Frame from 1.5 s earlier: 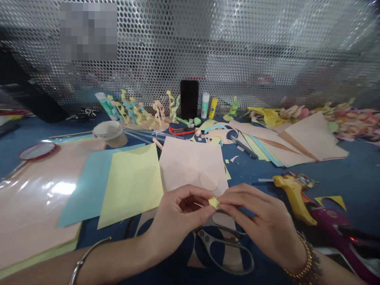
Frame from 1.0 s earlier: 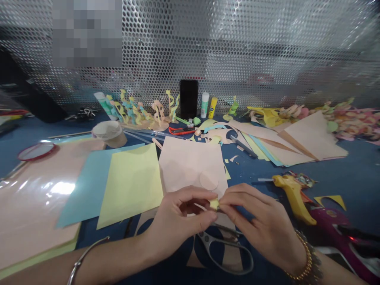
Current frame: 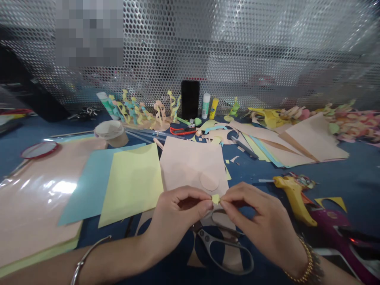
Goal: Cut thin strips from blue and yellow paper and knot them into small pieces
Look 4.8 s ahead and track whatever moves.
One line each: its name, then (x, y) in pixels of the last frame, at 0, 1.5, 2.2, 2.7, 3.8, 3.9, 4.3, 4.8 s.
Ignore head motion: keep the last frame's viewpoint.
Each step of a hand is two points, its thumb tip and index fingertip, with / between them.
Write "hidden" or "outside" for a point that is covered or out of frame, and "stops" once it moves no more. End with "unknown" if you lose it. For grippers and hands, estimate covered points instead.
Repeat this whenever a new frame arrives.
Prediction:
small yellow paper star: (216, 199) (217, 206) (217, 205) (218, 209) (218, 207) (218, 208) stops
left hand: (213, 203)/(212, 202) (207, 205)/(214, 207) (204, 206)/(212, 204) (203, 214)/(212, 207) (204, 205)/(215, 203) (204, 206)/(215, 204) (204, 205)/(215, 201) (207, 209)/(214, 208)
right hand: (225, 202)/(220, 208) (227, 206)/(222, 211) (229, 205)/(223, 205) (229, 208)/(222, 210) (228, 206)/(221, 204) (228, 206)/(219, 203) (228, 209)/(220, 208) (230, 210)/(221, 212)

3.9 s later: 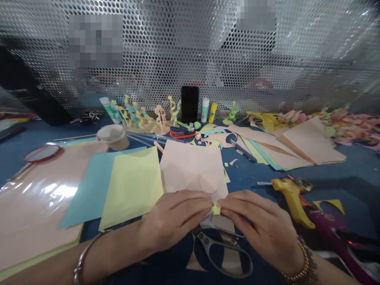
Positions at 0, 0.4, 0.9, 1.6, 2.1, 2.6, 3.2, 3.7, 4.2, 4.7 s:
left hand: (203, 208)/(214, 205) (203, 207)/(214, 203) (206, 211)/(213, 210) (205, 208)/(211, 209) (203, 211)/(208, 207) (206, 209)/(214, 206) (208, 212)/(212, 207) (206, 213)/(211, 209) (202, 210)/(211, 207) (208, 214)/(209, 207)
right hand: (227, 207)/(217, 205) (227, 211)/(219, 210) (228, 211)/(220, 214) (226, 209)/(218, 211) (225, 207)/(216, 208) (227, 207)/(216, 209) (227, 208)/(220, 212) (226, 209)/(219, 213) (228, 205)/(219, 203) (227, 207)/(219, 211)

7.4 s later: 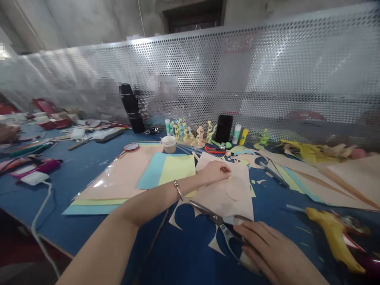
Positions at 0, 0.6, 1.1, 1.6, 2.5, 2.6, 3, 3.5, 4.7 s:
silver scissors: (224, 228) (253, 214) (272, 204) (274, 205) (277, 206) stops
yellow paper sheet: (178, 168) (178, 168) (183, 164) (189, 159) (241, 237) (238, 235) (234, 231) (232, 231) (229, 212)
left hand: (232, 174)/(233, 170) (171, 164)/(172, 158) unknown

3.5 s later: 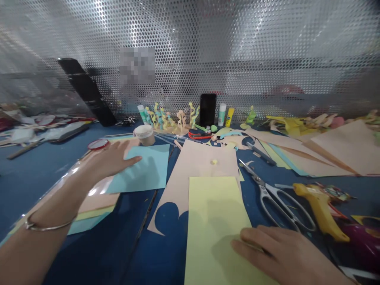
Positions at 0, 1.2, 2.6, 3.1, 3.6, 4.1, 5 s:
yellow paper sheet: (220, 230) (215, 208) (215, 201) (216, 201) (216, 201) (215, 201) (219, 204)
left hand: (143, 154)/(134, 140) (194, 234)/(200, 237) (197, 259)/(222, 239) (206, 255)/(221, 235) (204, 256)/(219, 236) (203, 257)/(220, 233) (202, 245)/(200, 234)
right hand: (253, 250)/(234, 248) (247, 238)/(237, 239) (239, 236)/(225, 226) (238, 236)/(225, 229) (236, 238)/(221, 228) (234, 242)/(220, 229) (255, 235)/(257, 244)

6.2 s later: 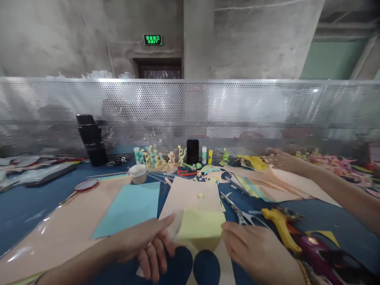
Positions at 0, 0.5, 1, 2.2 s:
silver scissors: (240, 214) (240, 215) (253, 214) (218, 213)
yellow paper sheet: (201, 226) (195, 195) (194, 203) (190, 201)
left hand: (176, 213)/(176, 257) (188, 193)/(188, 189) (184, 198)/(187, 197) (200, 219)/(198, 203)
right hand: (228, 243)/(224, 245) (245, 216)/(245, 219) (244, 209)/(248, 215) (202, 219)/(206, 205)

